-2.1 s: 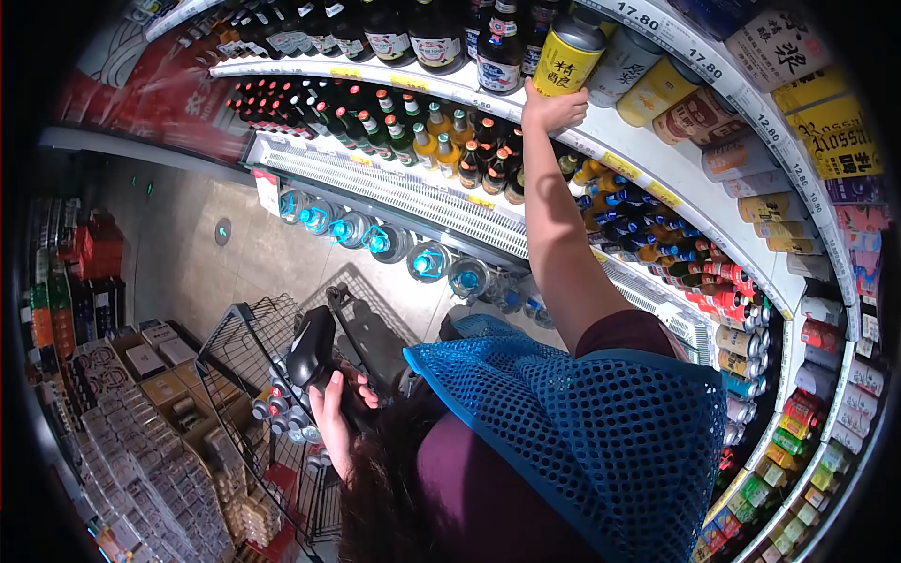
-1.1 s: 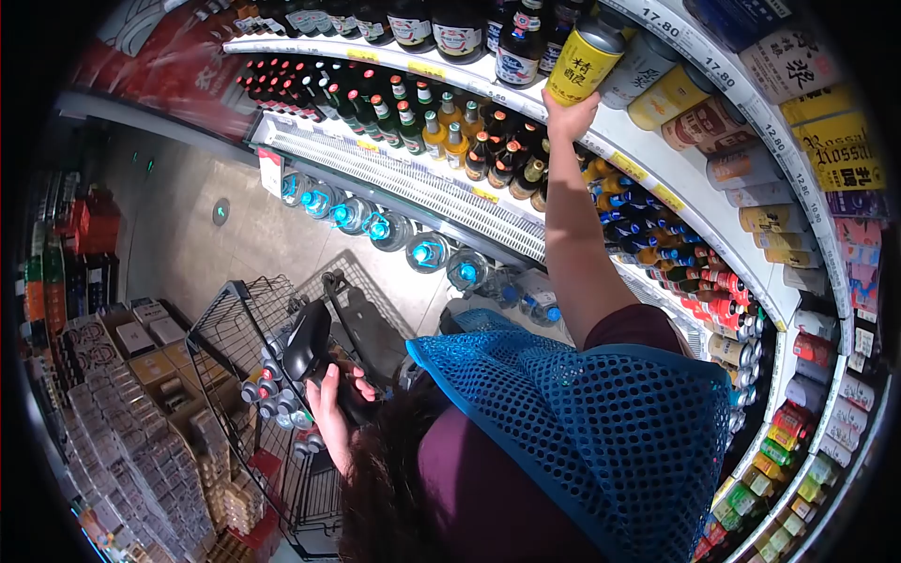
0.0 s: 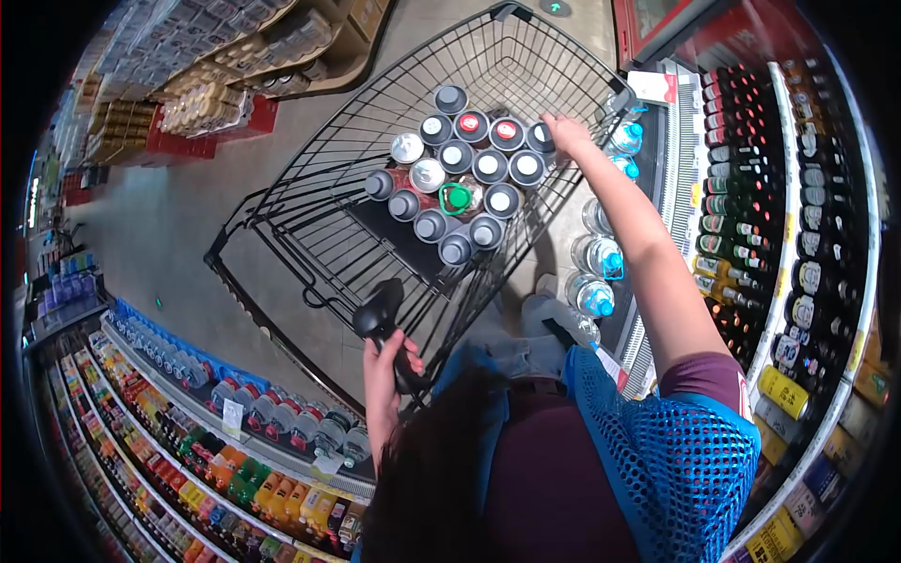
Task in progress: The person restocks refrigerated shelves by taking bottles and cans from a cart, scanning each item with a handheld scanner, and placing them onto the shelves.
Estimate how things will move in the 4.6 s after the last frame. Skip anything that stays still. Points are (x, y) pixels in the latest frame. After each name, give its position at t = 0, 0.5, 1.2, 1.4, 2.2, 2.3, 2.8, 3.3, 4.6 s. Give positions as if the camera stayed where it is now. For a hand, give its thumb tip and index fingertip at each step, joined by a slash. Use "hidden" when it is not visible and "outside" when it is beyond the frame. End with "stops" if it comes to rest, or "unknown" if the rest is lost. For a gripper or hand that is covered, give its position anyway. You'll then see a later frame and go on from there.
black handheld barcode scanner: (383, 318) (401, 254) (431, 228) (434, 227) (417, 256) (437, 289) (638, 425) (729, 437) (710, 382)
white can with black characters: (541, 139) (538, 115) (516, 93) (517, 99) (588, 67) (607, 100) (718, 328) (752, 429) (784, 442)
left hand: (397, 331)/(397, 334) (419, 262)/(420, 272) (447, 231)/(449, 240) (451, 229)/(454, 239) (434, 288)/(437, 274) (460, 338)/(467, 326) (602, 463)/(610, 434) (709, 461)/(706, 449) (702, 399)/(687, 401)
right hand: (559, 154)/(545, 119) (547, 123)/(528, 96) (507, 116)/(533, 91) (513, 127)/(540, 110) (618, 62)/(558, 58) (638, 93)/(576, 83) (717, 341)/(686, 296) (745, 419)/(748, 391) (778, 409)/(771, 436)

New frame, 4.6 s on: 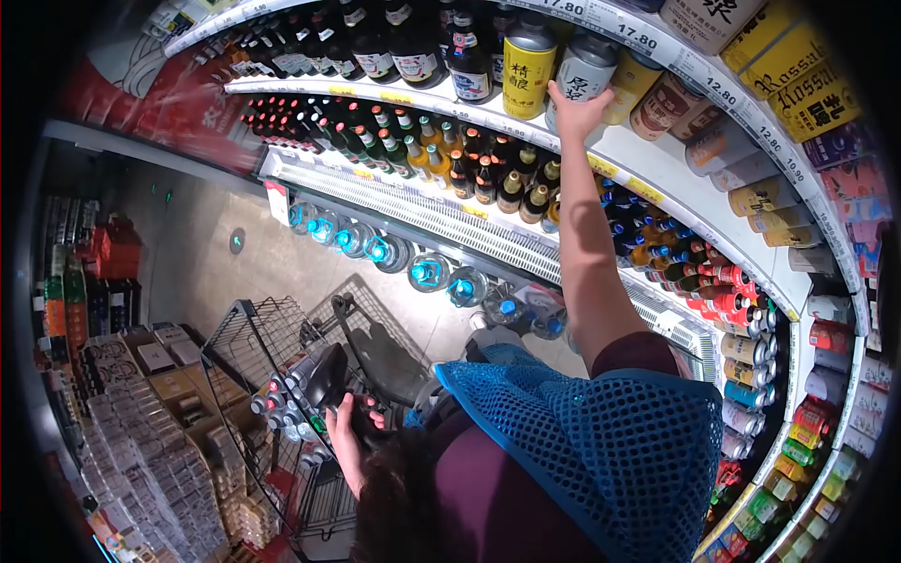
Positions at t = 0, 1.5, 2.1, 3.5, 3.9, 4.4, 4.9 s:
black handheld barcode scanner: (329, 383) (308, 451) (308, 423) (307, 480) (314, 501) (296, 486) (279, 473)
left hand: (344, 394)/(357, 399) (315, 452)/(329, 453) (316, 428)/(328, 429) (316, 482)/(321, 481) (318, 502)/(324, 500) (294, 482)/(303, 483) (277, 468)/(285, 469)
right hand: (551, 84)/(606, 85) (549, 92)/(604, 86) (551, 96)/(606, 92) (332, 281)/(330, 270) (277, 398)/(272, 391) (260, 397)/(245, 401) (261, 396)/(247, 405)

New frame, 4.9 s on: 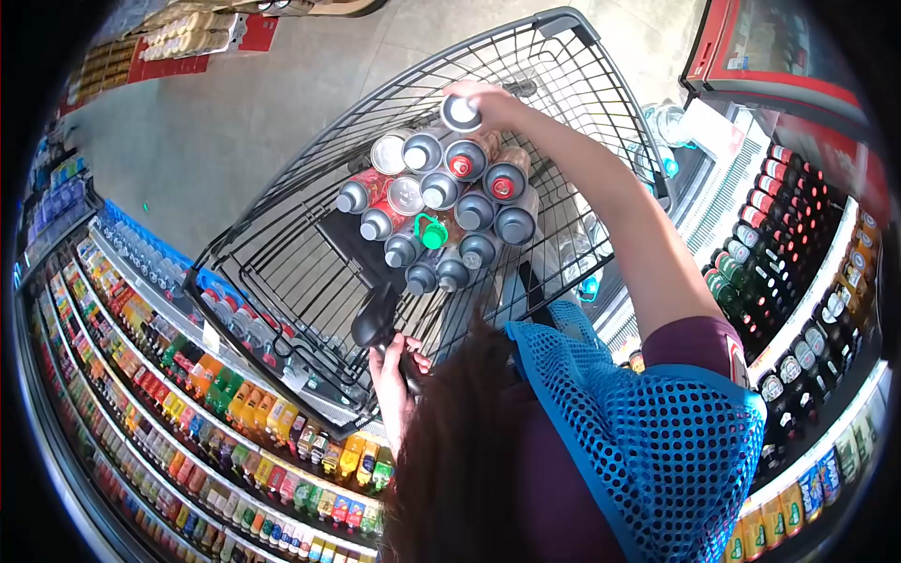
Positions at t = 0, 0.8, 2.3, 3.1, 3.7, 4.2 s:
black handheld barcode scanner: (377, 324) (371, 401) (553, 539) (554, 532) (538, 538) (549, 539)
golden yellow can with white lettering: (465, 113) (548, 470) outside outside (571, 550) (572, 555)
left hand: (395, 337)/(396, 339) (384, 421)/(386, 404) (533, 544)/(553, 529) (555, 535)/(553, 528) (519, 541)/(517, 536) (534, 542)/(534, 535)
right hand: (466, 130)/(442, 96) (660, 470)/(649, 415) outside outside (587, 553)/(600, 541) (586, 555)/(597, 547)

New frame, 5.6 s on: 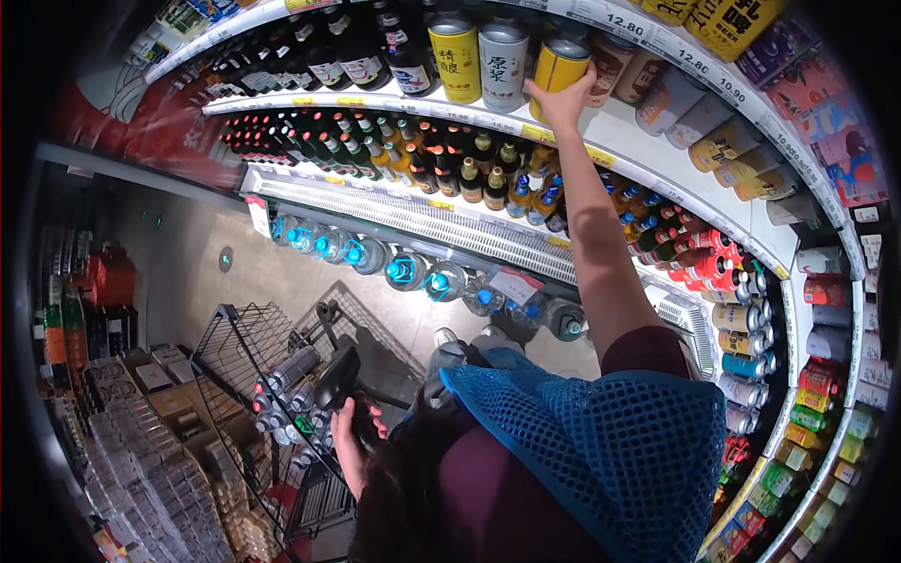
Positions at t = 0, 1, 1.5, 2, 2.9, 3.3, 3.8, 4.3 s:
black handheld barcode scanner: (339, 384) (340, 394) (348, 400) (306, 433) (276, 486) (260, 468) (258, 462) (271, 468)
beige can with red top: hidden hidden hidden hidden (263, 401) (263, 401) (252, 394) (261, 375)
left hand: (347, 399)/(361, 400) (345, 407)/(363, 411) (357, 412)/(368, 413) (313, 440)/(322, 440) (275, 483)/(283, 482) (256, 465)/(266, 463) (255, 460)/(262, 457) (267, 465)/(275, 462)
right hand: (532, 81)/(588, 64) (527, 105)/(564, 98) (524, 100)/(574, 106) (483, 177)/(505, 172) (262, 404)/(249, 390) (261, 398)/(247, 390) (254, 389)/(243, 397) (247, 354)/(246, 364)

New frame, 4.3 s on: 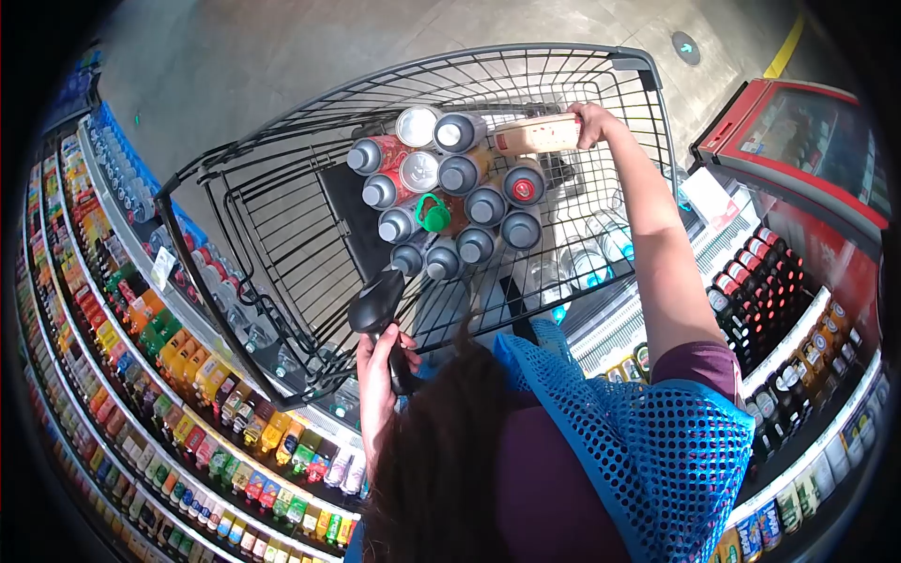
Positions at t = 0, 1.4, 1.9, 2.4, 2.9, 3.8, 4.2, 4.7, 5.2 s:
black handheld barcode scanner: (380, 310) (343, 322) (348, 543) outside outside (542, 530) (558, 526) (555, 527) (548, 529)
beige can with red top: (536, 135) (547, 141) (507, 502) outside outside (546, 535) (551, 536) stops
left hand: (392, 327)/(394, 327) (350, 347)/(366, 336) (339, 551)/(359, 530) outside outside/(481, 562) (534, 535)/(530, 525) (550, 531)/(545, 522) (547, 532)/(543, 522) (541, 532)/(536, 523)
right hand: (583, 150)/(565, 111) (570, 140)/(556, 116) (521, 517)/(496, 534) outside outside (551, 537)/(557, 536) (568, 540)/(578, 542) (561, 556)/(568, 560) (557, 553)/(563, 556)

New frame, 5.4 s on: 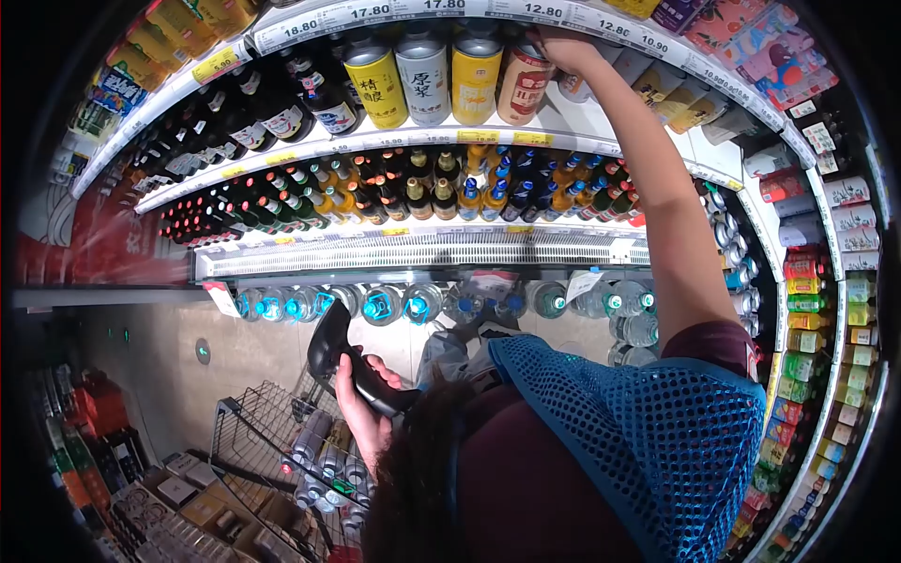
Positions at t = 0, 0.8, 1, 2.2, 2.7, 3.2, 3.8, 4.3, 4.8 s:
black handheld barcode scanner: (334, 348) (348, 472) (340, 518) (337, 562) (326, 557) (329, 555) (329, 549) (331, 546) (340, 553)
beige can with red top: (524, 80) (509, 102) (509, 102) hidden hidden hidden hidden hidden hidden
beige can with red top: (290, 461) (290, 461) (290, 461) (281, 450) (276, 446) (284, 429) (286, 456) (301, 447) (285, 452)
left hand: (340, 357)/(361, 351) (356, 474)/(370, 465) (344, 520)/(353, 507) (334, 562)/(335, 552) (323, 558)/(324, 547) (326, 556)/(330, 544) (323, 549)/(329, 538) (325, 547)/(332, 538) (334, 552)/(340, 544)
right hand: (527, 35)/(529, 20) (519, 137)/(535, 136) (420, 316)/(420, 312) (257, 451)/(255, 449) (251, 441)/(252, 450) (257, 434)/(250, 424) (290, 469)/(275, 473) (307, 448)/(289, 448) (287, 463)/(272, 454)

